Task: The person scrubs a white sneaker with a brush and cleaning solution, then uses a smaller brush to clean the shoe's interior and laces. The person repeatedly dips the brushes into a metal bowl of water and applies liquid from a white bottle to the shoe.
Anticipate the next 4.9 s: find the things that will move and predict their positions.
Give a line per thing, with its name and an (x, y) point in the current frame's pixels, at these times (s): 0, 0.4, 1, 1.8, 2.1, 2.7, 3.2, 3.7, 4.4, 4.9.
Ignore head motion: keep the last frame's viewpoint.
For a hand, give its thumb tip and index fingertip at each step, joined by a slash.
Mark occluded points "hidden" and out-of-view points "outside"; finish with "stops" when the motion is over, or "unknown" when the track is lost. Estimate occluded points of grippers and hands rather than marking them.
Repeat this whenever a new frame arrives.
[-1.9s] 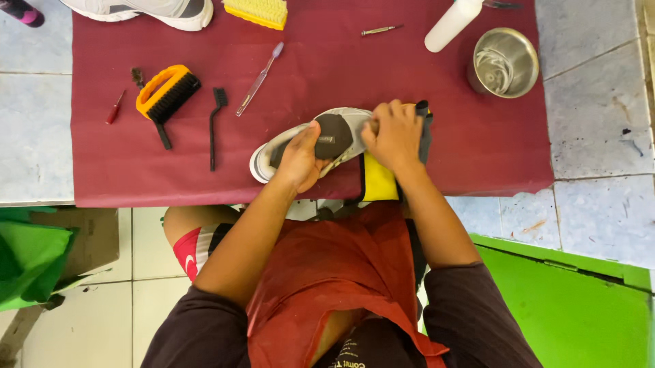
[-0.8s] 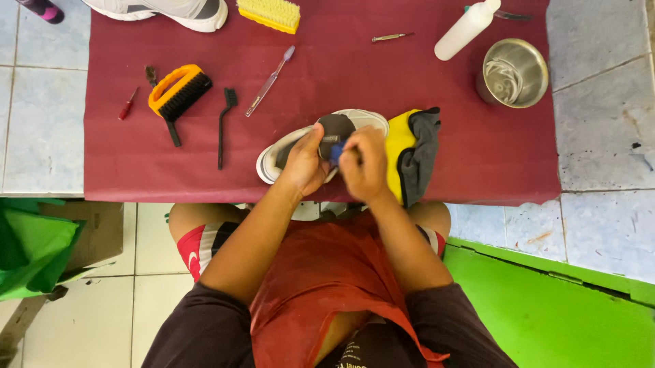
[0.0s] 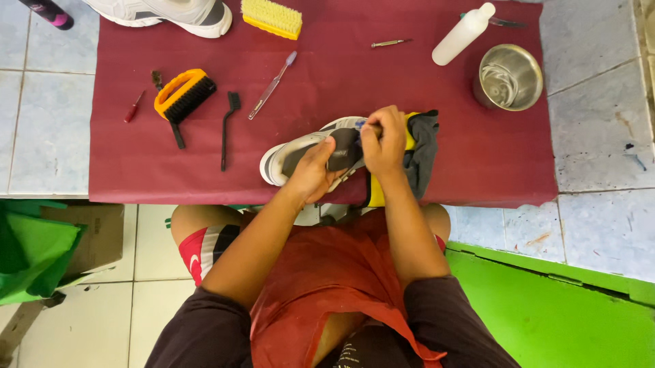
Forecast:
white and grey sneaker: (322, 151) (318, 145) (333, 149) (339, 146) (323, 124) (312, 128) (310, 129) (319, 132) (294, 141) (207, 186)
wooden brush with blue bristles: (368, 128) (330, 165) (426, 138) (475, 218) (477, 209) (446, 168) (349, 100) (354, 141) (379, 117) (339, 98)
left hand: (334, 141)/(348, 146) (335, 147)/(343, 150) (334, 138)/(348, 145) (391, 129)/(390, 116) (336, 67)/(315, 76) (305, 122)/(283, 115) (323, 148)/(282, 124) (329, 166)/(303, 123) (296, 164)/(273, 125) (211, 215)/(177, 178)
right hand: (364, 129)/(370, 131) (319, 174)/(329, 170) (441, 135)/(434, 136) (506, 222)/(493, 219) (511, 211)/(497, 209) (441, 177)/(453, 159) (339, 117)/(354, 91) (352, 158)/(361, 140) (376, 127)/(391, 117) (273, 109)/(275, 86)

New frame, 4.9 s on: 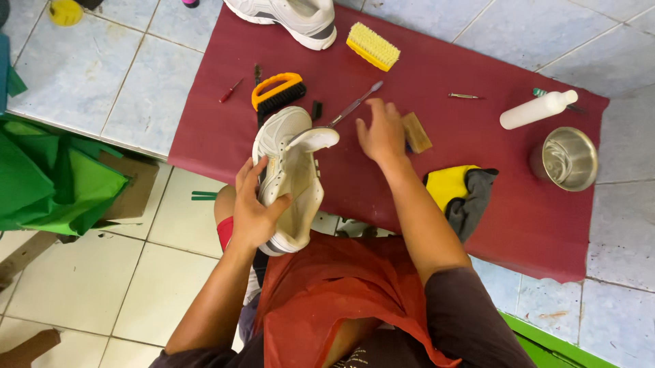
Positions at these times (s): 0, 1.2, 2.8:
white and grey sneaker: (290, 179) (356, 156) (388, 155)
small black long-handled brush: (316, 111) (446, 169) (447, 183)
left hand: (289, 207)/(267, 165) (348, 168)/(340, 139) (453, 187)/(452, 175)
right hand: (359, 125)/(368, 106) (447, 176)/(433, 169) (442, 196)/(428, 185)

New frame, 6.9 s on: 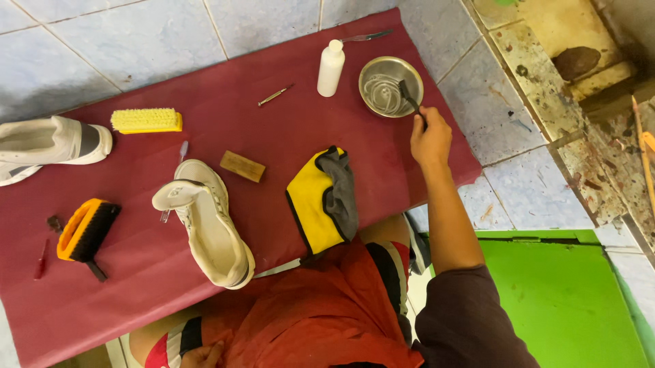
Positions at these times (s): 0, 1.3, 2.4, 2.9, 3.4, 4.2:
white and grey sneaker: (210, 223) (219, 212) (175, 234) (166, 236) (161, 237) (160, 242)
small black long-handled brush: (414, 105) (399, 119) (407, 117) (399, 130) (401, 185) (406, 192)
metal bowl with white laces: (391, 87) (391, 87) (391, 87) (398, 113) (398, 164) (395, 164)
left hand: (226, 344)/(223, 367) (201, 247)/(178, 216) (193, 265)/(170, 224) (183, 266)/(158, 228) (185, 270)/(162, 228) (186, 272)/(161, 231)
right hand: (420, 119)/(421, 113) (407, 128)/(408, 124) (406, 134)/(412, 124) (402, 150)/(405, 149) (398, 207)/(407, 192) (413, 220)/(414, 208)

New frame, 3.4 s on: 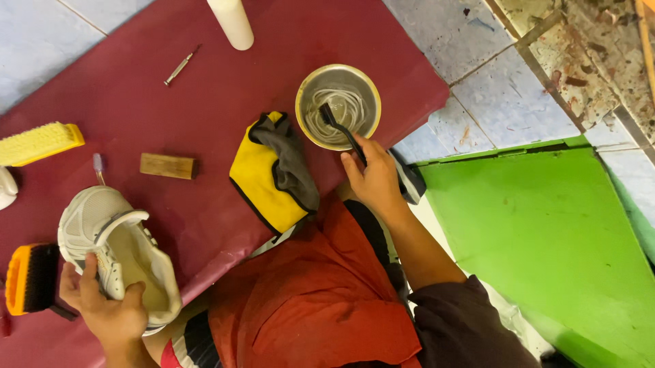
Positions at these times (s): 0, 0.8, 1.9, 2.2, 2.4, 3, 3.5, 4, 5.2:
white and grey sneaker: (118, 258) (117, 263) (203, 188) (204, 189) (205, 189) (211, 191) (210, 193) (210, 196) (204, 206)
small black long-handled brush: (345, 133) (353, 140) (205, 242) (205, 242) (208, 267) (212, 254) (211, 267) (205, 273) (198, 262)
metal bowl with white laces: (338, 107) (326, 124) stops
left hand: (138, 293)/(90, 262) (139, 296)/(89, 266) (179, 243)/(163, 227) (178, 242)/(165, 226) (180, 243)/(167, 225) (188, 241)/(173, 226) (180, 246)/(171, 227) (177, 246)/(169, 228) (149, 252)/(166, 231)
right hand: (346, 161)/(355, 139) (367, 170)/(366, 155) (229, 244)/(214, 242) (227, 244)/(215, 241) (230, 269)/(222, 269) (233, 253)/(229, 257) (230, 269)/(222, 269) (225, 277)/(213, 276) (222, 265)/(211, 264)

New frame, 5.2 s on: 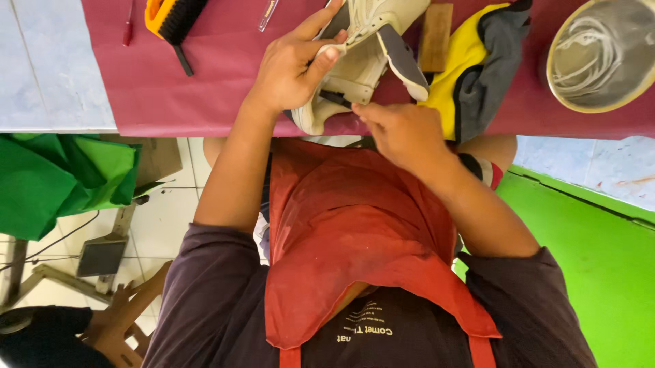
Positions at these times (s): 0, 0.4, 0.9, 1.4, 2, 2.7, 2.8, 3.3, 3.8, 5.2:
white and grey sneaker: (356, 51) (360, 56) (369, 58) (372, 58) (361, 53) (359, 53) (359, 53) (362, 54) (362, 53) (364, 58)
small black long-handled brush: (346, 102) (364, 96) (344, 111) (344, 110) (336, 106) (363, 98) (347, 97) (344, 99) (357, 99) (387, 97)
left hand: (336, 55)/(348, 46) (340, 57)/(350, 52) (345, 57)/(333, 82) (348, 61)/(347, 77) (345, 63)/(353, 61) (345, 63)/(353, 60) (347, 63)/(354, 61) (346, 64)/(354, 63) (345, 66)/(356, 61) (345, 69)/(352, 71)
right hand: (366, 123)/(354, 114) (384, 108)/(372, 107) (366, 131)/(352, 122) (364, 133)/(349, 120) (353, 126)/(342, 120) (372, 105)/(366, 104) (353, 106)/(347, 105) (355, 103)/(345, 105) (368, 103)/(359, 103) (411, 108)/(399, 99)

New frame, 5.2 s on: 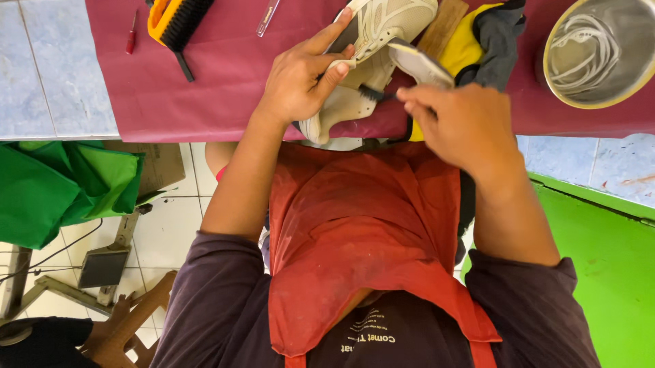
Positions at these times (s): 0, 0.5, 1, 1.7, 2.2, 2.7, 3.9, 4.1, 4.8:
small black long-handled brush: (389, 97) (381, 98) (358, 117) (366, 141) (387, 123) (398, 77) (445, 119) (608, 75) (593, 73)
left hand: (347, 69)/(354, 72) (355, 77)/(359, 72) (358, 82)/(361, 73) (355, 76)/(360, 71) (350, 72)/(356, 65) (355, 79)/(357, 70) (352, 78)/(358, 59) (353, 74)/(359, 57) (354, 71)/(355, 63)
right hand: (412, 107)/(400, 99) (402, 110)/(390, 101) (377, 134)/(362, 124) (380, 157)/(371, 147) (408, 147)/(400, 132) (407, 100)/(404, 88) (461, 146)/(456, 128) (611, 103)/(615, 96) (597, 94)/(579, 93)

